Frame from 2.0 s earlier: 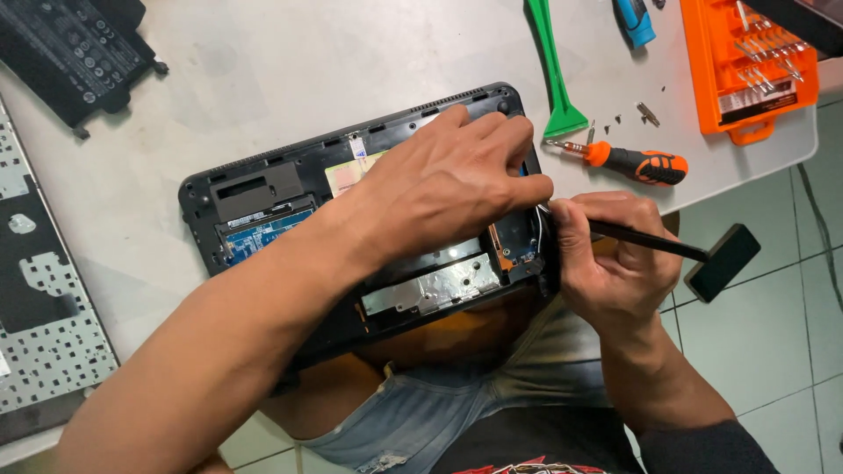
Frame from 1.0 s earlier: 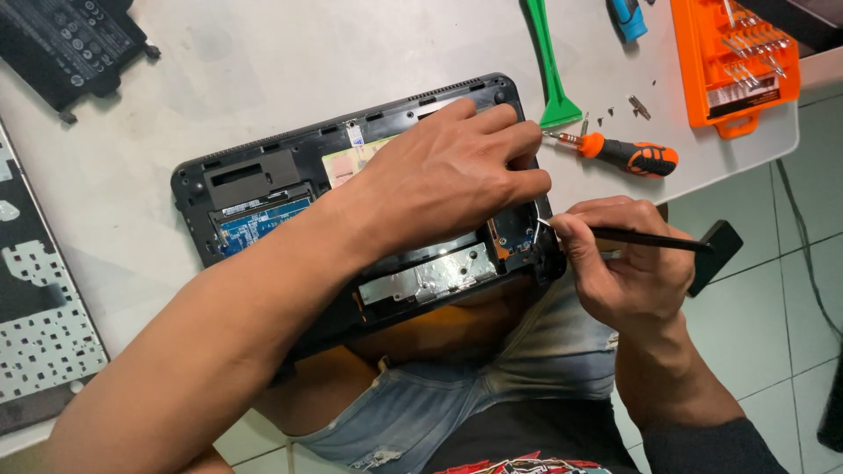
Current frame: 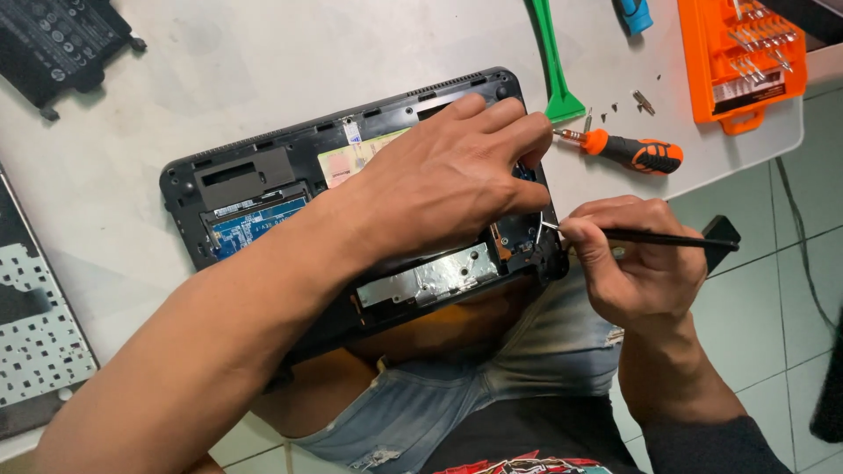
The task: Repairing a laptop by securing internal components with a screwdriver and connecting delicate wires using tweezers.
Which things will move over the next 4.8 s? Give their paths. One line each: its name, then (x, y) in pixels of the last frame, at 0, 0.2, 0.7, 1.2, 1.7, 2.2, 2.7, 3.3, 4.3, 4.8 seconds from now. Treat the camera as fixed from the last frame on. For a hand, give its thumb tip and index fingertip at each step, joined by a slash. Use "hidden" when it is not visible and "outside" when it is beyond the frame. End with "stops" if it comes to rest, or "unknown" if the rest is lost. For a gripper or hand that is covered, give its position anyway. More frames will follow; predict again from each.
black opened laptop: (366, 224) (366, 222) (367, 221) (367, 220) (367, 220) (373, 221) (413, 232) (446, 241) (421, 271) (409, 276)
black curved tweezers: (645, 237) (644, 236) (642, 216) (637, 215) (624, 214) (648, 213) (670, 289) (622, 274) (606, 247) (571, 267)
thin white and black antenna wires: (541, 226) (542, 227) (542, 230) (542, 229) (539, 231) (548, 228) (563, 236) (579, 227) (514, 155) (437, 130)
left hand: (509, 190)/(502, 209) (525, 194)/(492, 210) (537, 195)/(502, 211) (543, 185)/(502, 211) (539, 191)/(498, 216) (530, 199)/(534, 213) (547, 262)/(562, 232) (570, 278)/(571, 221) (396, 424)/(376, 419) (347, 431)/(300, 388)
right hand: (576, 220)/(583, 224) (574, 222)/(587, 225) (570, 228)/(583, 224) (566, 224)/(581, 215) (551, 244)/(573, 220) (572, 254)/(585, 214) (622, 270)/(622, 246) (566, 280)/(579, 242) (554, 234)/(564, 217) (521, 271)/(506, 240)

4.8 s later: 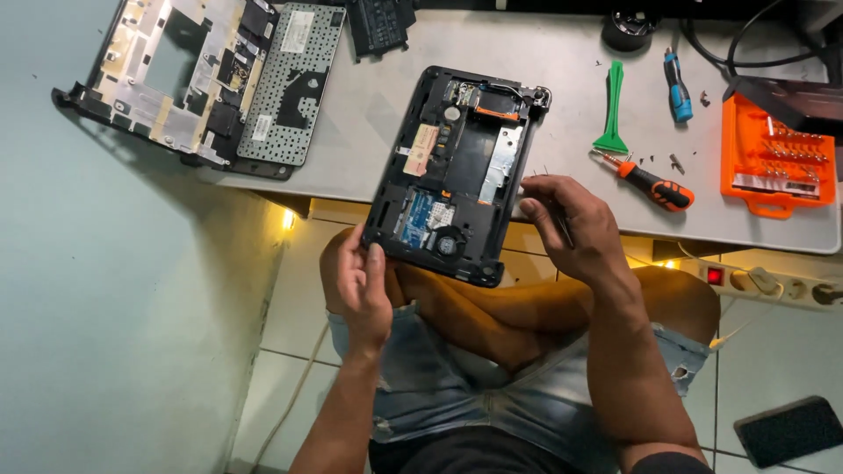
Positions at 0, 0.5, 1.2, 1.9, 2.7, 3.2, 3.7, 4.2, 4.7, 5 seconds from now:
black opened laptop: (456, 174) (499, 199) (500, 189) (481, 169) (466, 150) (464, 156) (452, 158) (447, 158) (449, 156) (452, 153)
black curved tweezers: (558, 213) (570, 162) (534, 101) (509, 107) stops
thin white and black antenna wires: (501, 87) (418, 139) (424, 143) (417, 141) (417, 145) (415, 143) (414, 145) (413, 143) (444, 133) (444, 142)
left hand: (374, 252)/(363, 225) (563, 341)/(560, 296) (398, 121)/(407, 112) (407, 143)/(408, 122) (397, 150)/(409, 116) (393, 155)/(409, 118) (395, 145)/(406, 116) stops
right hand: (525, 208)/(524, 186) (548, 167)/(531, 153) (527, 111)/(538, 101) (453, 165)/(429, 127) (448, 167)/(424, 126) (411, 201)/(427, 167) (437, 154)/(446, 157) (425, 166)/(417, 160) (459, 119)/(470, 114) (463, 144)/(473, 125)

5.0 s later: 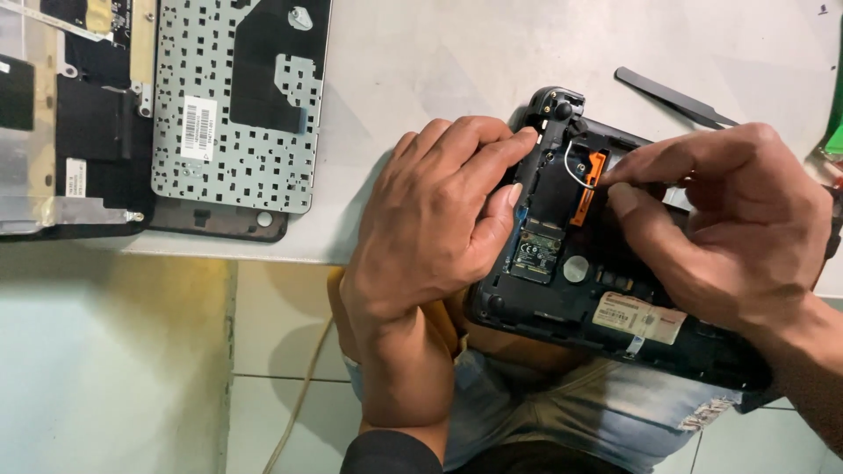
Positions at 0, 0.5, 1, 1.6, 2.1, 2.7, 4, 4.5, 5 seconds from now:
black opened laptop: (651, 250) (665, 246) (682, 246) (686, 245) (680, 246) (668, 248) (653, 255) stops
thin white and black antenna wires: (582, 182) (577, 192) (576, 184) (563, 189) (551, 169) (542, 175) (534, 179) (533, 186) (533, 190)
left hand: (511, 191)/(530, 134) (515, 191)/(535, 134) (525, 187)/(540, 140) (530, 185)/(541, 138) (528, 189)/(542, 142) (526, 192)/(539, 137) stops
right hand: (621, 191)/(663, 172) (593, 218)/(625, 205) (603, 195)/(599, 191) (579, 210)/(578, 193) (583, 209)/(556, 180) (563, 210)/(552, 185) (564, 216)/(541, 201) (546, 237)/(535, 211) (545, 251)/(530, 224)

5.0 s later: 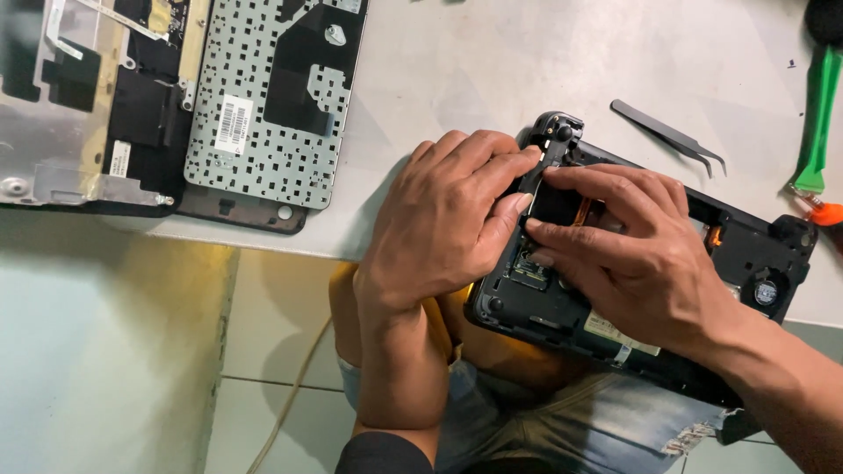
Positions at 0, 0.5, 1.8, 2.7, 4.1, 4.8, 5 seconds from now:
thin white and black antenna wires: (533, 198) (530, 207) (536, 217) (537, 213) (532, 228) (531, 221) (533, 221)
left hand: (524, 197)/(536, 153) (513, 208)/(539, 175) (482, 247)/(534, 239) (508, 256)/(540, 242) (517, 253)/(526, 250) (510, 240)/(534, 247) (514, 236)/(534, 247)
right hand: (542, 255)/(529, 228) (556, 277)/(535, 228) (586, 223)/(540, 197) (584, 225)/(541, 195) (583, 218)/(541, 201) (575, 228)/(539, 206) (577, 229)/(540, 212)

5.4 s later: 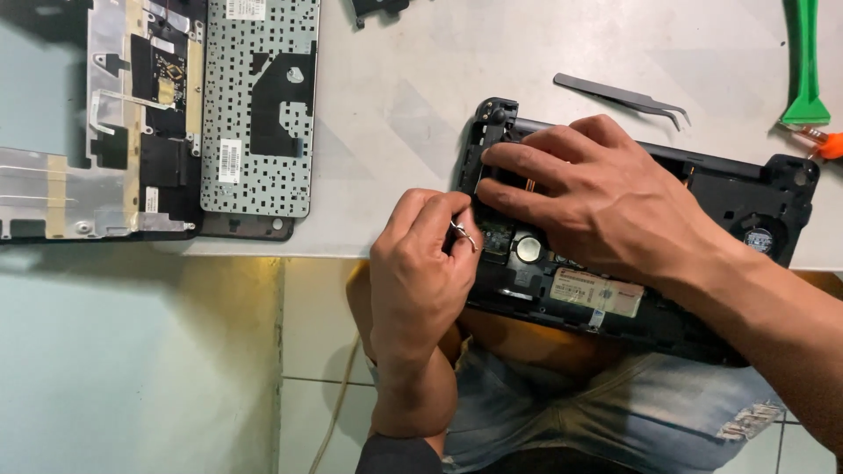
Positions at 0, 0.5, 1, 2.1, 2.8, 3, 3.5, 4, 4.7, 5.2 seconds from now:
thin white and black antenna wires: (474, 198) (475, 188) (477, 193) (479, 199) (479, 190) (479, 192) (478, 200) (476, 191) (477, 199) (482, 180)
left hand: (457, 212)/(469, 205) (454, 223)/(471, 199) (452, 228)/(475, 203) (461, 236)/(482, 209) (462, 220)/(477, 214) (469, 217)/(476, 213) (452, 233)/(466, 231) (459, 227)/(476, 204) (458, 233)/(473, 208) (467, 224)/(480, 202)
right hand: (533, 210)/(483, 185) (541, 178)/(487, 167) (530, 199)/(486, 181) (547, 193)/(480, 180) (535, 198)/(488, 188) (534, 198)/(486, 188) (531, 194)/(478, 186) (537, 195)/(485, 179) (521, 207)/(477, 179) (545, 176)/(504, 154)

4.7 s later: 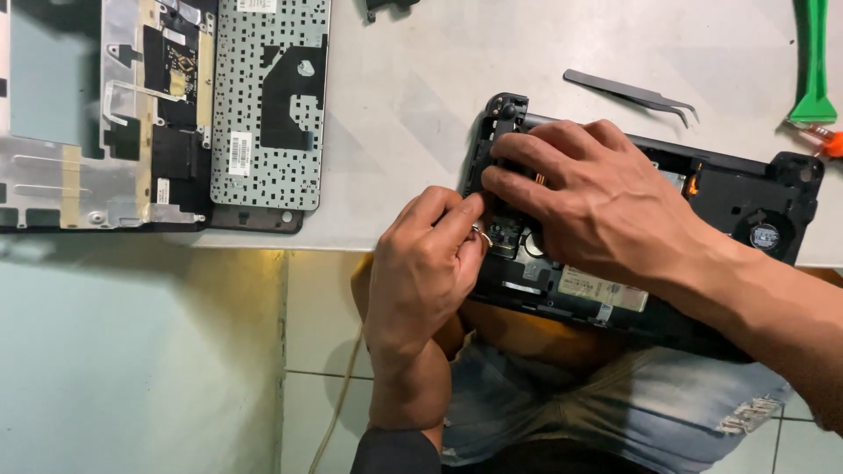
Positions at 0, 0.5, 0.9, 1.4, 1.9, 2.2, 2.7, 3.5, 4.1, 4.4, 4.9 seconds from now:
thin white and black antenna wires: (486, 194) (491, 174) (490, 172) (491, 181) (490, 195) (491, 188) (488, 173) stops
left hand: (466, 227)/(483, 201) (476, 217)/(489, 196) (470, 227)/(487, 197) (447, 243)/(472, 210) (475, 241)/(477, 231) (491, 232)/(481, 231) (486, 231)/(484, 223) (481, 204)/(470, 221) (478, 213)/(470, 225) (472, 208)/(467, 223) (475, 207)/(470, 222)
right hand: (529, 202)/(486, 174) (554, 171)/(514, 149) (568, 166)/(512, 140) (595, 271)/(586, 239) (638, 355)/(651, 317) (619, 358)/(622, 325) (547, 265)/(533, 241) (521, 245)/(531, 219) (529, 234)/(526, 212) stops

